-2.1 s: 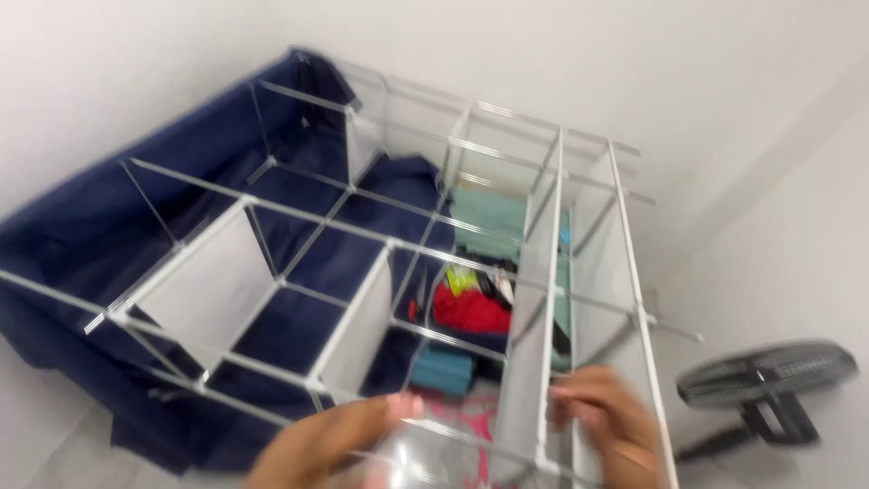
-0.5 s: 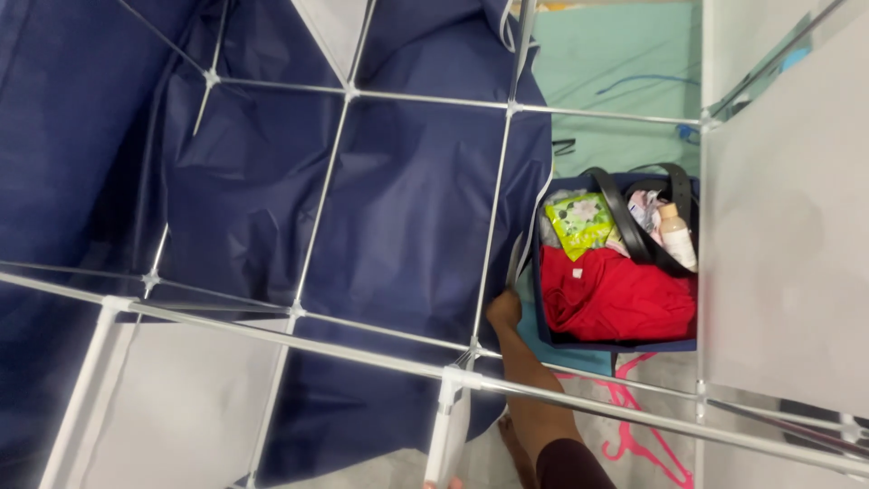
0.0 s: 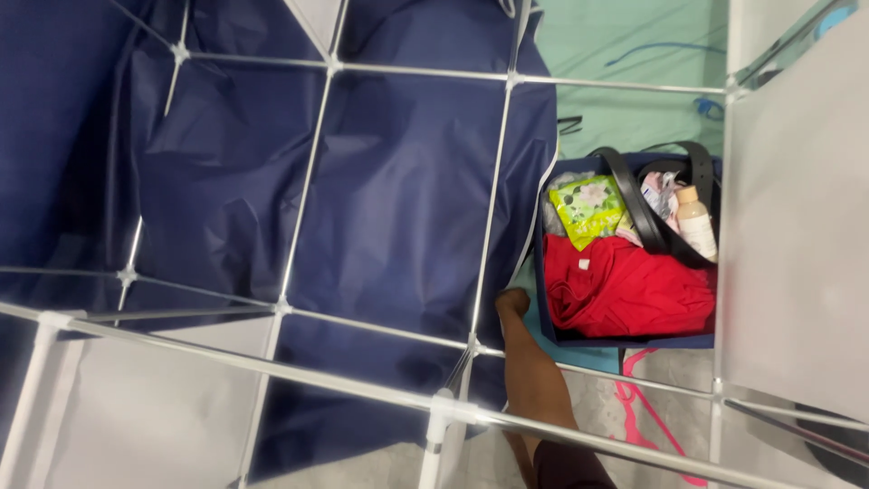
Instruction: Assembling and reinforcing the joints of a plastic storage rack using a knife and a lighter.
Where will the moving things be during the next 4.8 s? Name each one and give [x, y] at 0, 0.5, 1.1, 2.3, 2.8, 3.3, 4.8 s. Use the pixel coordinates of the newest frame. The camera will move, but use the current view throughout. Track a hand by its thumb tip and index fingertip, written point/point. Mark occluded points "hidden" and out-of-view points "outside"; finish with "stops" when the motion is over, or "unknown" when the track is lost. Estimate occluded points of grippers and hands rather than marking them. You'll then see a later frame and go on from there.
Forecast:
navy fabric rack cover: [312, 204] [312, 204] [312, 204] [312, 204] [312, 204] [312, 204] [318, 438]
navy fabric bin holding a light blue box: [577, 356] [577, 356] [577, 356] [577, 356] [577, 356] hidden [616, 324]
right hand: [496, 297]/[506, 298] [515, 295]/[519, 298] [486, 345]/[503, 326] [493, 371]/[481, 352] [585, 366]/[571, 354] outside [505, 364]/[487, 346]

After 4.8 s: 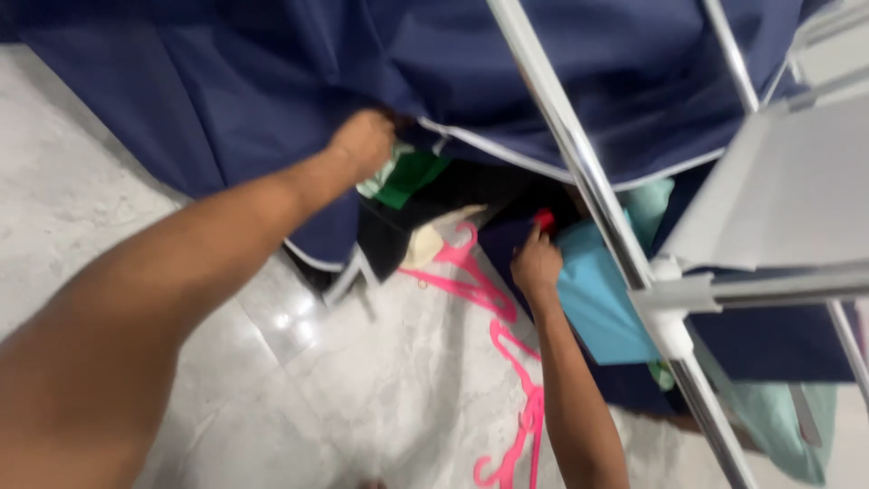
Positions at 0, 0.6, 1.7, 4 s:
navy fabric rack cover: [353, 88] [401, 89] [517, 110] [517, 110]
navy fabric bin holding a light blue box: [591, 292] [591, 319] [587, 330] outside
left hand: [372, 148]/[373, 135] [455, 190]/[447, 142] [506, 284]/[544, 239] outside
right hand: [517, 241]/[540, 220] [508, 317]/[507, 311] [479, 303]/[473, 273] unknown

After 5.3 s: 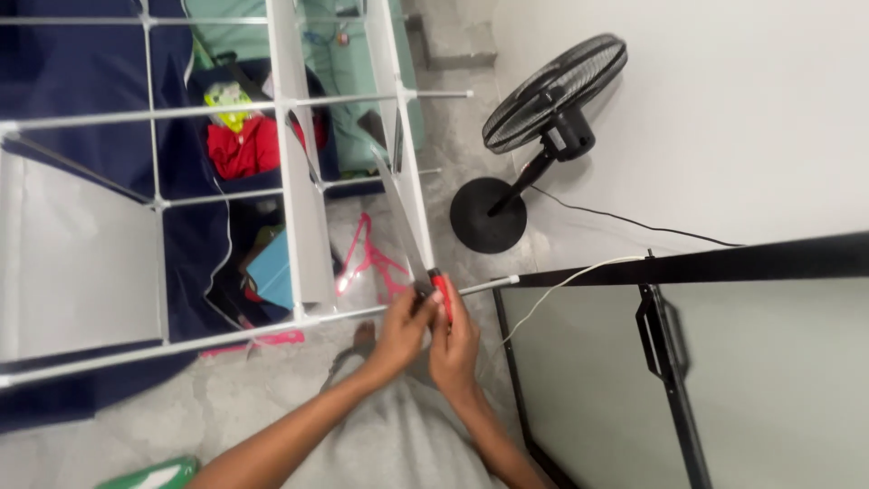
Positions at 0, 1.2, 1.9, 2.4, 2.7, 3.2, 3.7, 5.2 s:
metal-pole storage rack with white shelves: [217, 177] [243, 220] [249, 249] [236, 252] [233, 294] [166, 248] [6, 210] [119, 185]
long knife with black handle: [405, 234] [263, 375] [288, 456] [370, 457] outside outside hidden hidden
red lighter: [441, 292] [415, 343] [392, 368] [381, 374] [383, 382] [387, 393] [364, 423] hidden
left hand: [436, 296]/[438, 296] [330, 358]/[326, 379] [355, 415]/[354, 432] [412, 403]/[416, 419] [409, 457]/[419, 483] outside outside unknown
right hand: [444, 302]/[449, 274] [416, 339]/[409, 342] [393, 372]/[398, 380] [383, 382]/[388, 387] [383, 389]/[393, 396] [400, 418]/[378, 403] [368, 460]/[367, 435] [362, 203]/[346, 206]

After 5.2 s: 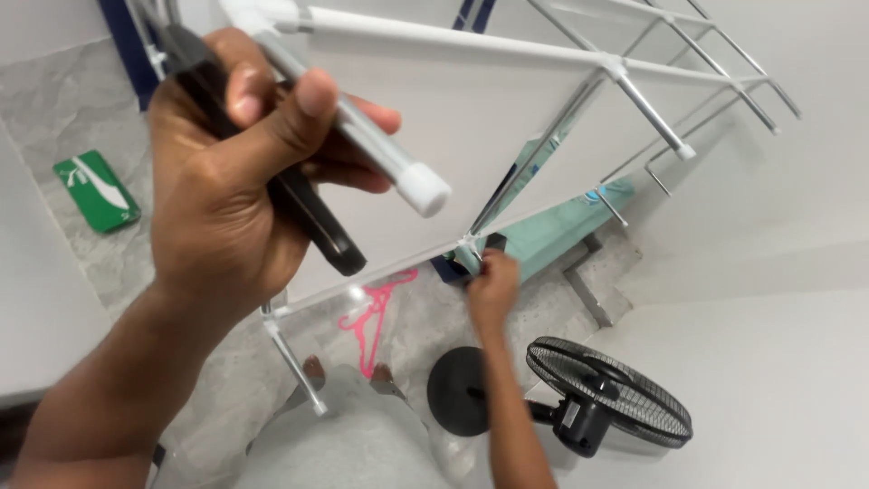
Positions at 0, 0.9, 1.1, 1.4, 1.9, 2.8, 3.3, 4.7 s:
metal-pole storage rack with white shelves: [502, 136] [522, 146] [524, 147] [561, 136] [481, 107] [553, 65] [548, 55] outside
long knife with black handle: [217, 102] [267, 69] [271, 69] [279, 33] [236, 0] outside hidden hidden
red lighter: hidden [506, 276] [513, 278] [544, 268] [695, 169] hidden hidden [291, 280]
left hand: [298, 79]/[261, 113] [319, 39]/[288, 78] [329, 37]/[296, 77] [354, 22]/[309, 60] [348, 46]/[302, 67] outside unknown
right hand: [475, 273]/[470, 262] [493, 274]/[502, 282] [495, 274]/[508, 284] [537, 261]/[540, 264] [671, 142]/[677, 160] [556, 238]/[564, 245] [354, 244]/[357, 258] [216, 277]/[250, 242]

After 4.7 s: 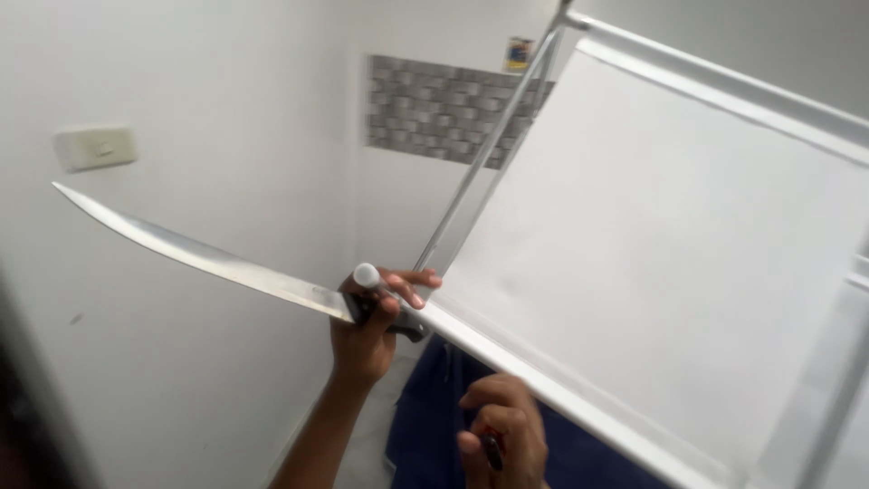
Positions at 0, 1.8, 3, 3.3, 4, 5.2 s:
metal-pole storage rack with white shelves: [665, 244] [673, 204] [554, 207] [550, 213] [552, 208] [541, 214]
long knife with black handle: [244, 272] [359, 307] [296, 396] [241, 411] [151, 399] [234, 421]
red lighter: [490, 451] [443, 309] [397, 350] [399, 352] [391, 353] [390, 354]
left hand: [392, 306]/[393, 289] [447, 405]/[446, 406] [363, 332]/[363, 311] [347, 334]/[329, 290] [343, 320]/[345, 315] [349, 320]/[347, 316]
right hand: [456, 412]/[478, 414] [445, 310]/[414, 325] [410, 316]/[380, 348] [413, 320]/[397, 373] [411, 321]/[382, 362] [411, 319]/[385, 371]

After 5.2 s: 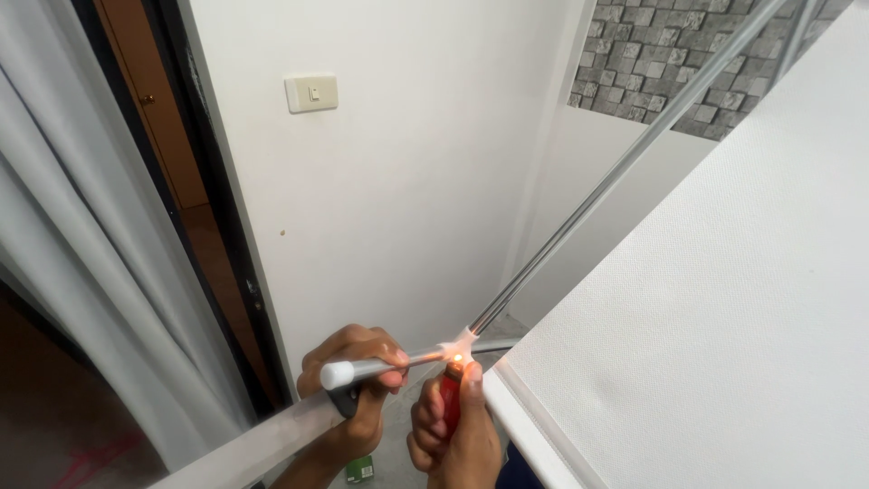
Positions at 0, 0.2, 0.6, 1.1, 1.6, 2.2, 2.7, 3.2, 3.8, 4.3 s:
long knife with black handle: [258, 446] [262, 444] [274, 442] [279, 444] [250, 439] [177, 329] [184, 331] stops
left hand: [400, 365]/[400, 358] [401, 367]/[402, 361] [401, 364]/[401, 355] [394, 374]/[402, 351] [327, 386]/[399, 352] [319, 351]/[394, 347] [319, 357]/[376, 346] [316, 355]/[372, 342] stops
right hand: [487, 364]/[443, 413] [483, 361]/[436, 403] [484, 362]/[440, 411] [487, 362]/[444, 407] [475, 366]/[441, 412] [472, 360]/[442, 404] [470, 360]/[441, 401] stops

